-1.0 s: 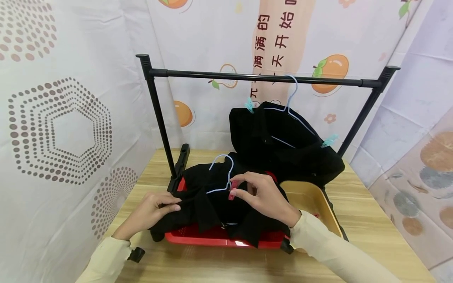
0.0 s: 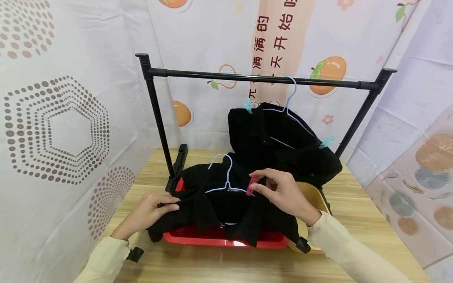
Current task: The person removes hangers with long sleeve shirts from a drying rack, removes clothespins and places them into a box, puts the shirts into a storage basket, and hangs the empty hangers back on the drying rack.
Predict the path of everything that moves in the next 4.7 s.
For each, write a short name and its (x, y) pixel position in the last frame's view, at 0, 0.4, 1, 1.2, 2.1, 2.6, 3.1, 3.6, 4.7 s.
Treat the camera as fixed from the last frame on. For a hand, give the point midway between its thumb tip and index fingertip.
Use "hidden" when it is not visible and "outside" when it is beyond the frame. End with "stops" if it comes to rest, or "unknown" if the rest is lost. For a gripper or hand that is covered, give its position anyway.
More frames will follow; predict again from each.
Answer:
red clothespin: (251, 186) (261, 186) (278, 187) (284, 189) (302, 196) (310, 197) (310, 198) (312, 201) (313, 205)
right hand: (250, 184) (262, 185) (280, 186) (287, 187) (302, 194) (310, 195) (310, 196) (310, 199) (311, 210)

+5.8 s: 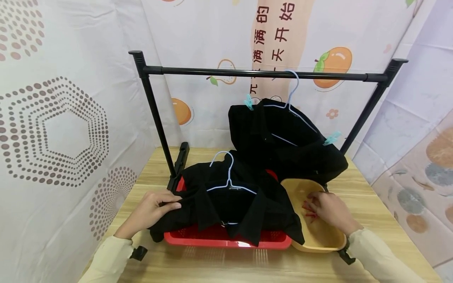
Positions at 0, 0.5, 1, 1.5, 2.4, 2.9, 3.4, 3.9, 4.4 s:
light blue wire hanger: (229, 184) (229, 184) (229, 184) (229, 184) (219, 179) (216, 179) (211, 180) (202, 182) (203, 178)
left hand: (178, 206) (178, 205) (178, 205) (178, 206) (189, 193) (201, 185) (196, 184) (185, 182) (186, 181)
right hand: (309, 204) (290, 205) (287, 216) (288, 216) (281, 206) (275, 202) (274, 202) (286, 196) (274, 198)

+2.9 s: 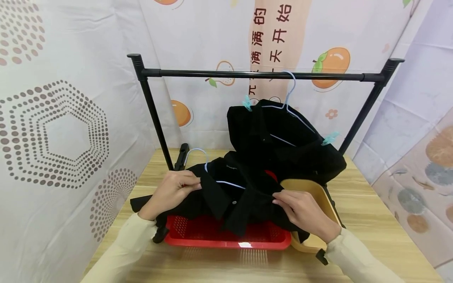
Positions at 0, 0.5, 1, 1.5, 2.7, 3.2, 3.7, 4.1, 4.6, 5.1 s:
light blue wire hanger: (214, 180) (210, 181) (201, 183) (202, 179) (200, 180) (203, 177) (205, 178) (201, 179) (200, 178) (199, 175)
black long sleeve shirt: (228, 195) (226, 195) (225, 196) (224, 194) (224, 191) (224, 192) (224, 192) (223, 192) (224, 188) (224, 186)
left hand: (199, 186) (194, 185) (183, 183) (185, 182) (185, 191) (183, 184) (186, 185) (184, 186) stops
right hand: (273, 203) (272, 202) (284, 196) (272, 198) unknown

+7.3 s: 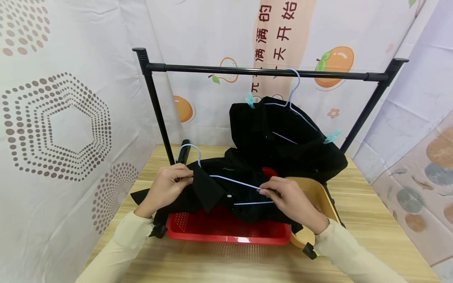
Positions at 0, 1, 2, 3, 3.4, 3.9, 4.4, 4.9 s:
light blue wire hanger: (210, 175) (216, 174) (244, 166) (256, 163) (263, 164) (268, 166) (272, 162) (271, 164)
left hand: (191, 180) (194, 182) (188, 183) (185, 184) (183, 185) (182, 188) (180, 191) (178, 196)
right hand: (260, 195) (270, 192) (298, 190) (312, 189) (318, 190) (324, 190) (329, 188) (328, 189)

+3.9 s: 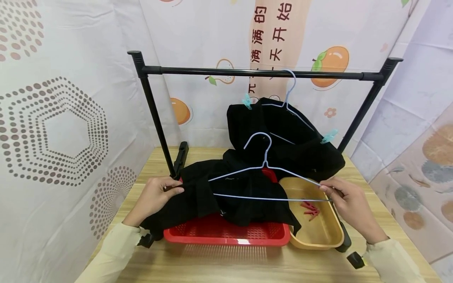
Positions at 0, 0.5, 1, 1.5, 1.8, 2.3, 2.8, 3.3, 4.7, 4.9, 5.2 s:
light blue wire hanger: (265, 167) (270, 163) (269, 165) (274, 159) (277, 157) (285, 152) (304, 143) (333, 132) hidden (422, 121) (408, 120)
left hand: (180, 190) (178, 194) (176, 198) (165, 201) (162, 211) stops
right hand: (322, 190) (327, 188) (326, 189) (328, 189) (330, 188) (338, 186) (356, 182) (385, 178) unknown

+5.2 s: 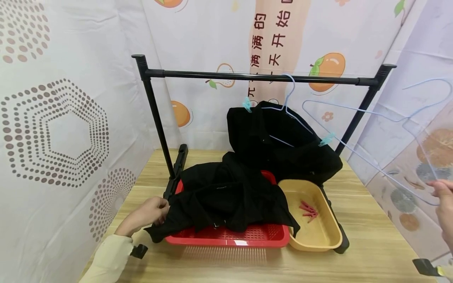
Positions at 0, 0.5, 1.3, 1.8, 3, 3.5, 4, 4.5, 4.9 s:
light blue wire hanger: (402, 123) (371, 112) (348, 109) (343, 114) (335, 114) (340, 115) stops
left hand: (164, 214) (166, 214) (164, 214) (164, 215) (163, 215) (166, 212) (163, 213) (162, 201) (182, 186)
right hand: (435, 181) (415, 166) (394, 157) (390, 163) (347, 187) (296, 210) (284, 216) (288, 217) (279, 193)

